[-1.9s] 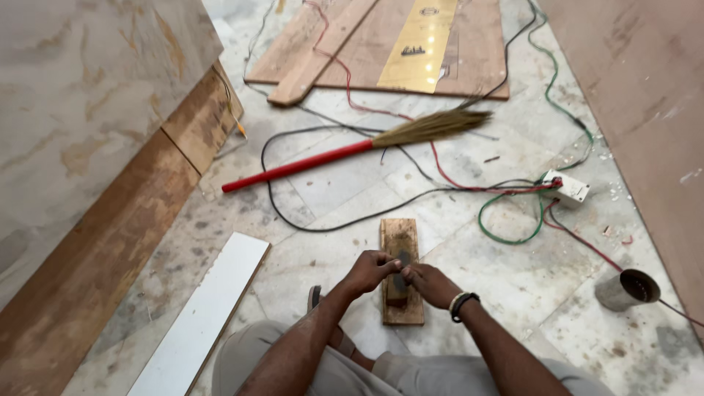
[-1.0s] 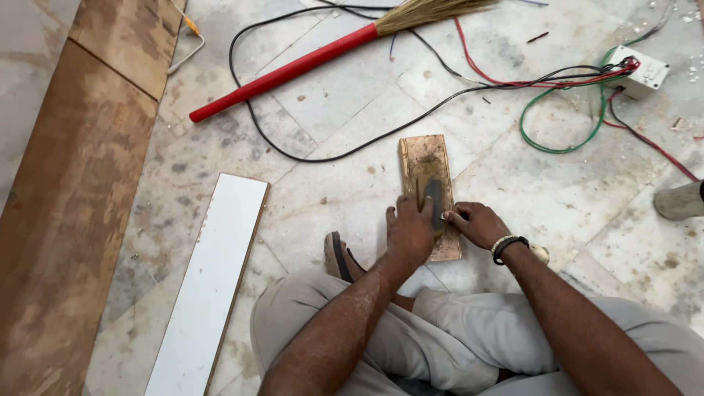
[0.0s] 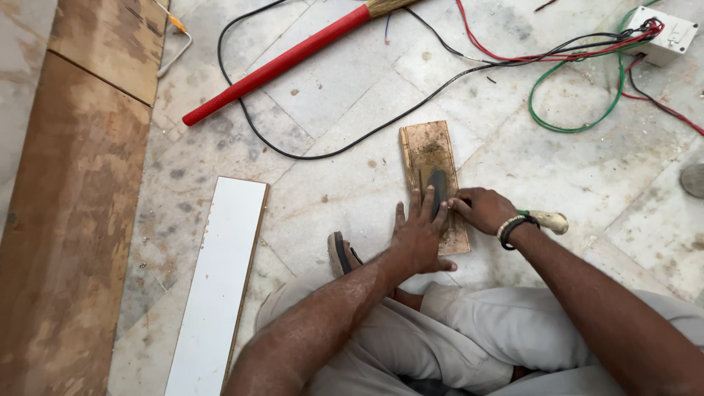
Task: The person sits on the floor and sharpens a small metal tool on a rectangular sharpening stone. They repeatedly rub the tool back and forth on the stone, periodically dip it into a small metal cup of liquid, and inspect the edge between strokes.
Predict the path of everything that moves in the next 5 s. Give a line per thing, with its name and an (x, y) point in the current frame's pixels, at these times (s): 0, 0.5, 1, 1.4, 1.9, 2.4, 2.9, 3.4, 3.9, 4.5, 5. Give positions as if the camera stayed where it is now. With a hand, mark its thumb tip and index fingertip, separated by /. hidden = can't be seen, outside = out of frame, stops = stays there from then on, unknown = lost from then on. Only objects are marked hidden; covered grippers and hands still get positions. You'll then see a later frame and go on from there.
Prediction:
chisel with green neck and pale wooden handle: (502, 212) (499, 217) (498, 214) (500, 223) (501, 219) (500, 212) (501, 192) (498, 188) (499, 184) (499, 187) (503, 198)
left hand: (455, 271)/(442, 202) (446, 279)/(442, 207) (446, 268)/(442, 201) (436, 288)/(440, 218) (442, 279)/(444, 210) (444, 269)/(443, 200) (441, 256)/(438, 187) (439, 249)/(437, 181) (443, 243)/(438, 174) (440, 251)/(440, 182) (446, 264)/(441, 195)
right hand: (451, 203)/(456, 205) (450, 210)/(453, 210) (447, 205)/(451, 210) (447, 214)/(449, 215) (448, 215)/(452, 215) (450, 205)/(452, 206) (446, 195)/(450, 195) (444, 185)/(449, 187) (448, 179)/(454, 182) (448, 187)/(447, 182) (449, 199)/(450, 198)

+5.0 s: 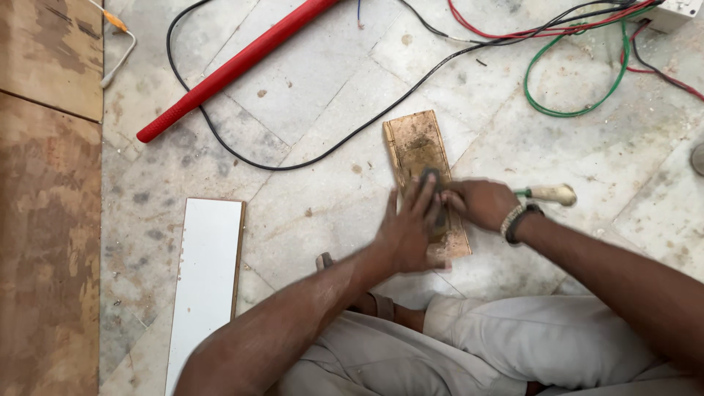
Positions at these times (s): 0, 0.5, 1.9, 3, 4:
chisel with green neck and pale wooden handle: (503, 192) (501, 202) (498, 302) (496, 296) (509, 312)
left hand: (448, 268)/(437, 195) (452, 274)/(440, 208) (473, 226)/(469, 226) (479, 237)/(485, 220) (484, 255)/(491, 242)
right hand: (446, 197)/(446, 192) (444, 204)/(442, 194) (490, 226)/(467, 249) (490, 240)/(460, 252) (502, 247)/(473, 284)

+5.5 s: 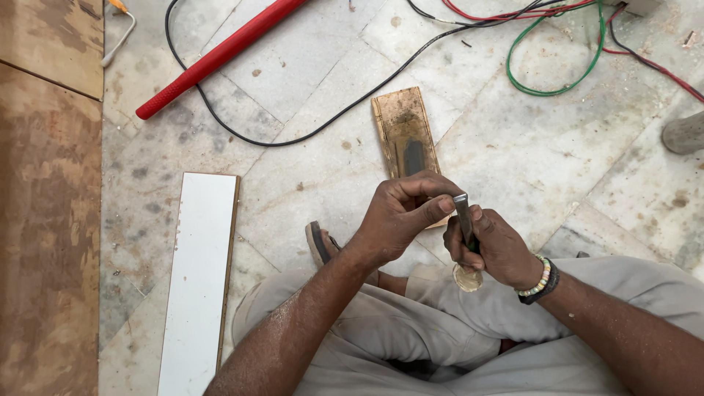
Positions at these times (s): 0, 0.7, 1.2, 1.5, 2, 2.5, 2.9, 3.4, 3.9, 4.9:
chisel with green neck and pale wooden handle: (468, 240) (466, 248) (463, 236) (466, 236) (488, 236) (486, 225) (481, 223) (482, 240) (461, 240) (468, 239)
left hand: (450, 202)/(459, 201) (457, 208)/(461, 206) (453, 198)/(461, 199) (444, 196)/(452, 198) (439, 205)/(441, 193) (438, 207)/(447, 191) (446, 203)/(449, 190) (456, 205)/(454, 191) (447, 196)/(454, 189) (453, 198)/(452, 184)
right hand: (484, 207)/(462, 260) (486, 212)/(470, 270) (482, 210)/(459, 252) (474, 211)/(446, 241) (455, 225)/(449, 227) (449, 220)/(454, 213) (449, 221)/(457, 213) (454, 220)/(455, 218) (472, 216)/(447, 247) (473, 209)/(457, 249)

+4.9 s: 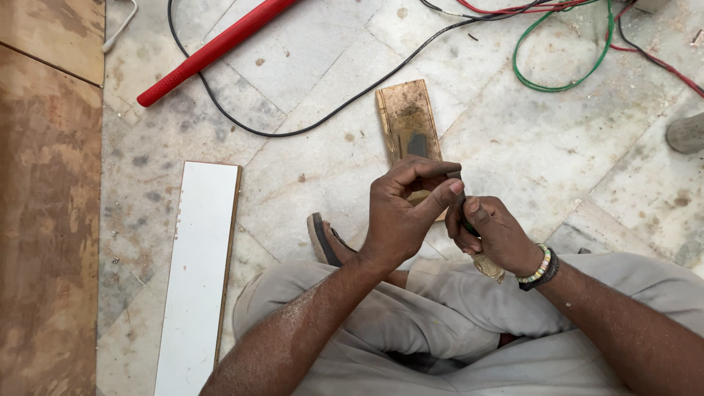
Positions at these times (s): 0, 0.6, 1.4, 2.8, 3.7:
chisel with green neck and pale wooden handle: (471, 227) (480, 212) (475, 211) (469, 203) (460, 202)
left hand: (457, 186)/(456, 172) (451, 184)/(458, 162) (453, 182)/(463, 164) (441, 163)/(447, 168) (459, 213)/(490, 242)
right hand: (476, 197)/(458, 237) (461, 207)/(455, 214) (449, 208)/(459, 200) (447, 205)/(448, 200) (447, 194)/(453, 164)

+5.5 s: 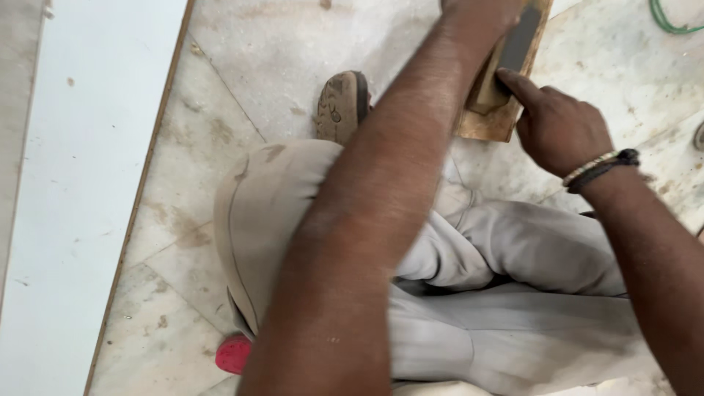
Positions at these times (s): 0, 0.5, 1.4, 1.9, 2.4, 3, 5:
chisel with green neck and pale wooden handle: (583, 126) (611, 129) (625, 83) (617, 99) (616, 102) (617, 94) outside
right hand: (529, 110)/(507, 69) (552, 110)/(530, 75) (561, 64)/(526, 43) (559, 73)/(517, 53) (553, 76)/(514, 59) (558, 74)/(516, 57) outside

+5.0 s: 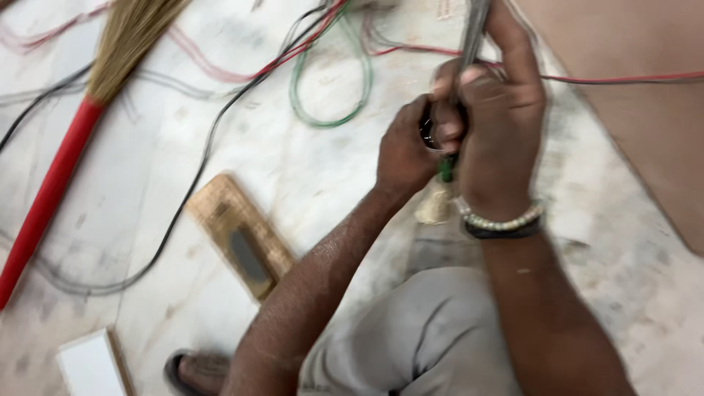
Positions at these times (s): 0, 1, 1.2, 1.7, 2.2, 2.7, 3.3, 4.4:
chisel with green neck and pale wooden handle: (456, 116) (387, 215) (359, 242) (360, 255) (387, 208) (428, 130) (418, 125) (361, 231)
small steel cup: (435, 130) (277, 198) stops
left hand: (445, 123)/(432, 99) (292, 212)/(296, 193) (285, 238)/(291, 222) (293, 236)/(300, 234) (276, 223)/(283, 230) (292, 250)/(277, 237) (292, 253)/(276, 238) (291, 225)/(304, 214)
right hand: (463, 71)/(472, 10) (362, 194)/(333, 189) (337, 217)/(318, 216) (332, 236)/(312, 232) (352, 193)/(335, 182) (390, 141)/(381, 139) (384, 144)/(391, 141) (343, 220)/(333, 226)

